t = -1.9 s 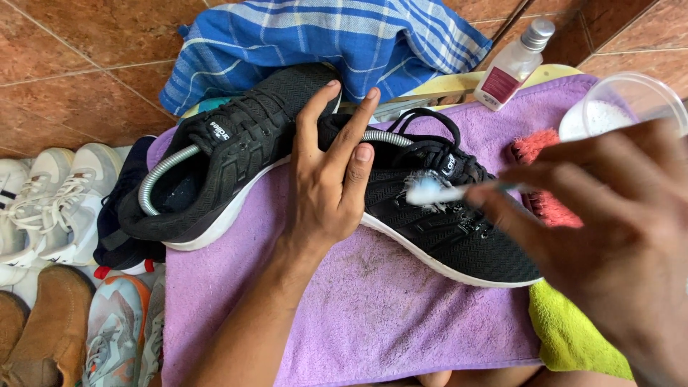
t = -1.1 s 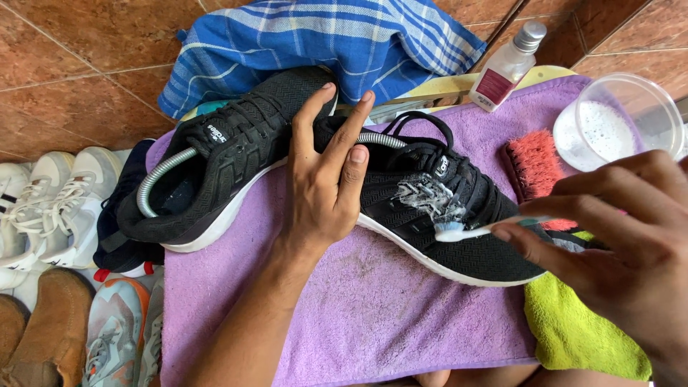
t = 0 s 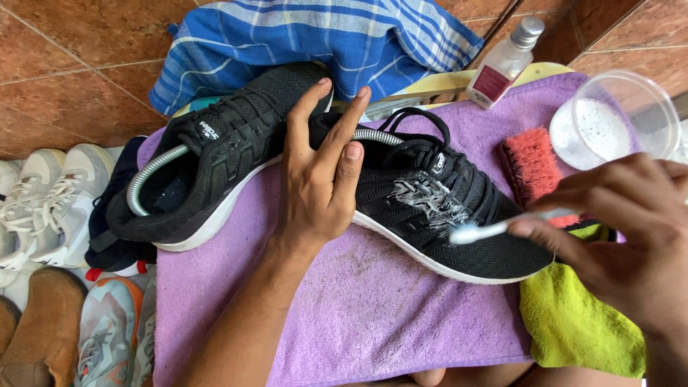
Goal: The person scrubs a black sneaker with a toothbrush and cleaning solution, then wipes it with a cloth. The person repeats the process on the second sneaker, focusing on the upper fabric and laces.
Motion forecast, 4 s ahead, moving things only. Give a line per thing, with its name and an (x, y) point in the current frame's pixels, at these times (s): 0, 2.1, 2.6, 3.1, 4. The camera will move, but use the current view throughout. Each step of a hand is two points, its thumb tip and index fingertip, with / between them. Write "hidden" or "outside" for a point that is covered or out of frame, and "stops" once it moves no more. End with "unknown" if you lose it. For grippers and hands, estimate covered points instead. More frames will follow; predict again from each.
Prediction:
white and teal toothbrush: (518, 221) (631, 153) (636, 154) (641, 154) (504, 238)
left hand: (352, 150)/(364, 96) (377, 172)/(357, 90) (385, 169)/(349, 96) (387, 164)/(352, 92) (387, 166)/(351, 89)
right hand: (514, 222)/(531, 212) (633, 147)/(636, 145) unknown

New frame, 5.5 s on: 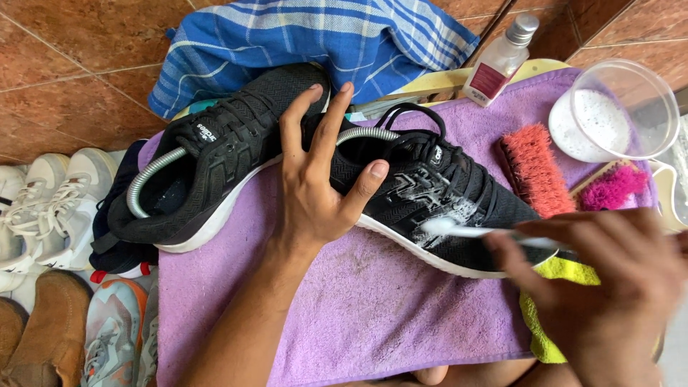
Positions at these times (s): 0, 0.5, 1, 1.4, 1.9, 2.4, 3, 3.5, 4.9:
white and teal toothbrush: (497, 233) (538, 234) (537, 227) (493, 243) (495, 214) (468, 226) (456, 217) (455, 224) (471, 199)
left hand: (380, 166)/(345, 91) (380, 164)/(346, 90) (382, 164)/(348, 88) (381, 165)/(347, 89) (380, 164)/(348, 90) (379, 165)/(346, 91) (381, 164)/(347, 90) (380, 164)/(346, 89) (357, 150)/(348, 89)
right hand: (490, 228)/(519, 230) (544, 232)/(568, 235) (538, 225)/(564, 228) (481, 241)/(512, 240) (494, 211)/(524, 217) (450, 228)/(484, 219) (441, 212)/(474, 219) (441, 229)/(476, 216) (465, 197)/(488, 203)

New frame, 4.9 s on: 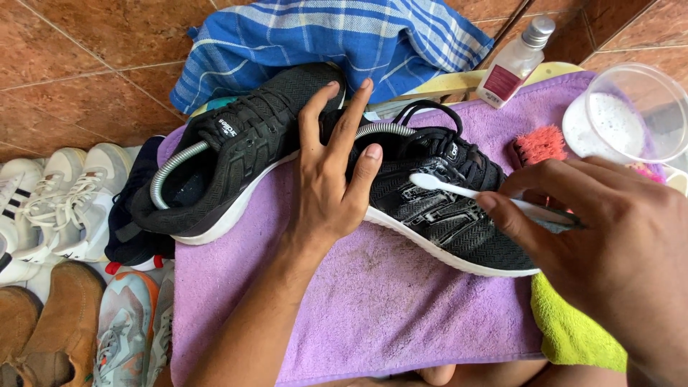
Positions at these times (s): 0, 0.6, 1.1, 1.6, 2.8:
white and teal toothbrush: (486, 197) (485, 179) (478, 192) (436, 212) (500, 194)
right hand: (480, 195)/(503, 201) (483, 175)/(508, 183) (466, 197)/(493, 204) (428, 212)/(459, 219) (498, 195)/(519, 196)

